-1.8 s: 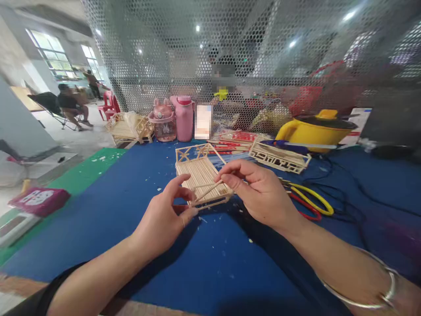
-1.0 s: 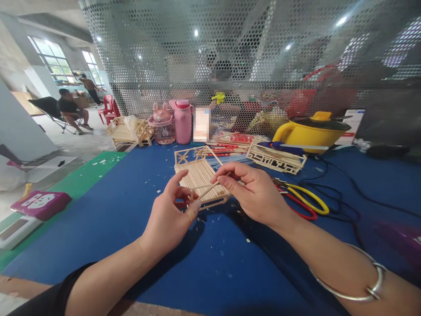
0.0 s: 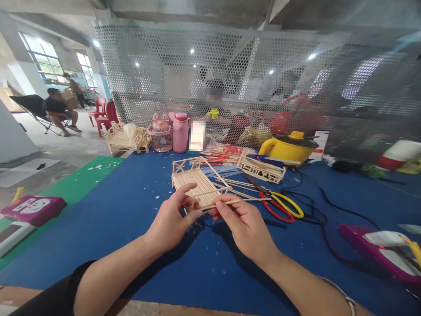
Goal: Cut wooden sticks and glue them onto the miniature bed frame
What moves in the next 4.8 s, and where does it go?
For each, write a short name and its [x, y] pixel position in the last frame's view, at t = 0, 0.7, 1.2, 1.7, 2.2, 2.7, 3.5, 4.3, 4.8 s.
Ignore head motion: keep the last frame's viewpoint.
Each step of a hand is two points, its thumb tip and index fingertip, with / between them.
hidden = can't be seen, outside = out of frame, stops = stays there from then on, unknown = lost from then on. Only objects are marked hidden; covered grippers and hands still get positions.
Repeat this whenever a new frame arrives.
thin wooden stick: [214, 205] [215, 236] [209, 210] [209, 208] [207, 206] [217, 223] [214, 219] [219, 216] [215, 216]
blue-handled cutting pliers: [238, 223] [238, 223] [250, 225] [270, 222] [267, 239] [253, 232] [250, 226] [263, 226] [261, 234]
left hand: [199, 209]/[197, 184] [226, 212]/[223, 228] [214, 214]/[217, 220] [212, 210]/[215, 220] [209, 208]/[209, 226] [230, 242]/[220, 245] [231, 238]/[217, 238] [246, 233]/[223, 234] [236, 235]/[218, 235]
right hand: [218, 202]/[213, 206] [252, 253]/[247, 215] [272, 247]/[258, 219] [301, 309]/[243, 250] [291, 275]/[284, 261] [269, 251]/[259, 232] [270, 222]/[269, 226] [273, 227]/[261, 227] [286, 252]/[280, 249]

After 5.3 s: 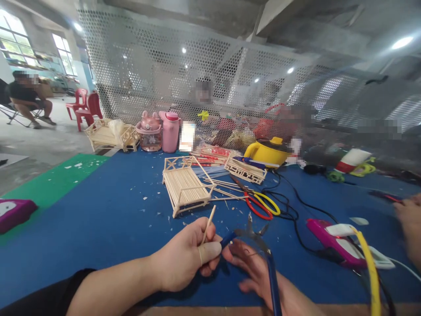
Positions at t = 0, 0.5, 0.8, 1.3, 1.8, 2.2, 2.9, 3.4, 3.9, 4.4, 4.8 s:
thin wooden stick: [209, 223] [204, 204] [213, 218] [216, 222] [218, 224] [215, 221] [196, 216] [202, 214] [208, 220] [199, 210] [207, 218]
blue-handled cutting pliers: [252, 237] [261, 227] [234, 234] [232, 235] [231, 237] [230, 235] [226, 231] [227, 234] [244, 231] [235, 233] [228, 234]
left hand: [230, 241]/[210, 238] [202, 212]/[203, 230] [214, 224]/[216, 238] [216, 228]/[220, 243] [217, 229]/[221, 243] [217, 227]/[219, 241] [200, 214]/[199, 231] [213, 224]/[213, 215] [208, 223]/[213, 228] [200, 217]/[205, 211] [209, 222]/[213, 230]
right hand: [264, 308]/[237, 248] [280, 270]/[247, 220] [255, 265]/[228, 223] [249, 254]/[221, 223] [254, 255]/[225, 220] [245, 248]/[223, 231] [254, 260]/[220, 259] [252, 252]/[216, 266] [288, 258]/[228, 261] unknown

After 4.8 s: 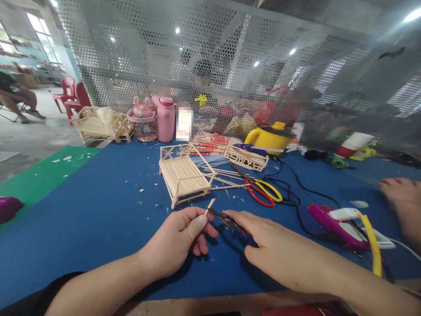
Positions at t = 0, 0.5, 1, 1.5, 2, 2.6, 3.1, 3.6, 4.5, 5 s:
thin wooden stick: [209, 208] [213, 211] [213, 214] [212, 218] [191, 206] [193, 204] [198, 201] [212, 209] [215, 214] [212, 209]
blue-handled cutting pliers: [231, 224] [230, 226] [224, 224] [228, 235] [220, 213] [215, 214] [245, 221] [233, 224] [231, 225] [225, 223]
left hand: [211, 213]/[214, 221] [216, 217]/[217, 232] [209, 217]/[211, 239] [211, 219]/[207, 245] [196, 203]/[193, 221] [205, 202]/[198, 213] [203, 207]/[205, 208] [219, 216]/[217, 227] [212, 212]/[214, 231] [212, 214]/[215, 232]
right hand: [248, 243]/[224, 211] [250, 244]/[219, 218] [245, 244]/[224, 212] [247, 263]/[225, 243] [248, 244]/[212, 241] [251, 248]/[210, 250] [282, 265]/[236, 238] [254, 244]/[227, 213] [254, 244]/[224, 232] [247, 245]/[218, 229]

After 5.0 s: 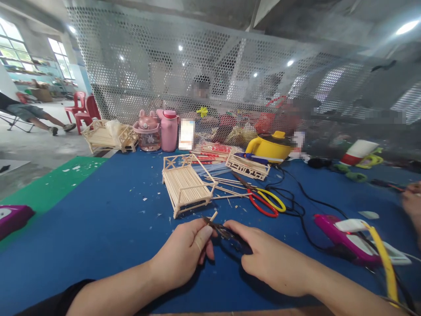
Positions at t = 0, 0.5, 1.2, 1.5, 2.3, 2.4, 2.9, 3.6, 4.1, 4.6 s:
blue-handled cutting pliers: [226, 233] [222, 235] [226, 236] [228, 235] [231, 235] [230, 233] [224, 215] [220, 223] [218, 225] [236, 216]
left hand: [213, 224]/[216, 242] [209, 224]/[210, 246] [214, 230]/[213, 254] [217, 227]/[213, 251] [221, 226]/[217, 249] [221, 227]/[220, 248] [213, 218]/[208, 245] [198, 201]/[202, 215] [202, 201]/[202, 219] [206, 206]/[210, 216]
right hand: [248, 256]/[219, 239] [237, 251]/[213, 231] [244, 252]/[223, 218] [245, 254]/[220, 225] [258, 262]/[234, 255] [262, 268]/[233, 254] [248, 239]/[229, 216] [260, 247]/[219, 255] [258, 247]/[217, 264] [278, 250]/[229, 246]

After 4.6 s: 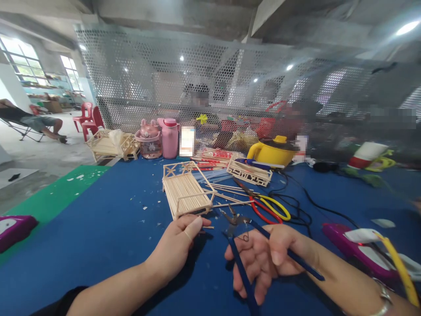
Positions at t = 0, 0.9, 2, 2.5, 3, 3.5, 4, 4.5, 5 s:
thin wooden stick: hidden [195, 217] [197, 213] [204, 222] hidden hidden hidden [210, 234] hidden
blue-handled cutting pliers: [236, 226] [233, 232] [233, 236] [222, 236] [224, 240] [228, 244] [228, 250] [229, 247] [227, 243]
left hand: [205, 216]/[210, 226] [204, 216]/[197, 219] [198, 211]/[196, 217] [207, 220]/[201, 230] [209, 231]/[212, 251] [210, 238]/[218, 246] [213, 237]/[221, 247] [217, 235]/[223, 250] [219, 234]/[221, 254]
right hand: [280, 265]/[229, 258] [256, 291]/[222, 249] [238, 258]/[224, 231] [233, 258]/[215, 231] [238, 261]/[218, 234] [242, 266]/[222, 251] [245, 275]/[217, 257] [250, 275]/[220, 269] [252, 283]/[230, 271]

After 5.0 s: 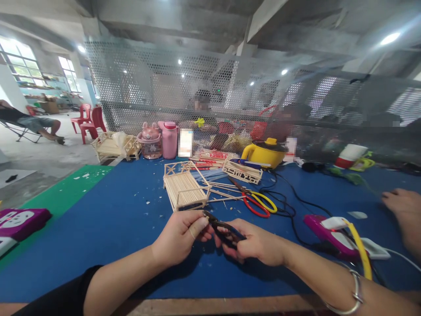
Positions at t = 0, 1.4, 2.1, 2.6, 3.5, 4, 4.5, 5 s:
blue-handled cutting pliers: [220, 226] [220, 221] [218, 221] [226, 215] [231, 204] [227, 224] [221, 227] [221, 227]
red and yellow scissors: [252, 198] [252, 198] [252, 198] [252, 198] [252, 198] [252, 198] [250, 197] [256, 191]
left hand: [212, 217]/[214, 234] [202, 215]/[197, 238] [204, 222]/[192, 225] [195, 207]/[198, 222] [203, 223]/[188, 227] [199, 213]/[204, 226] [210, 218]/[209, 218] [208, 218]/[209, 220]
right hand: [239, 256]/[222, 248] [238, 240]/[223, 216] [240, 234]/[223, 205] [248, 236]/[230, 205] [252, 222]/[238, 197] [233, 240]/[233, 218] [259, 202]/[252, 195] [263, 198]/[258, 184]

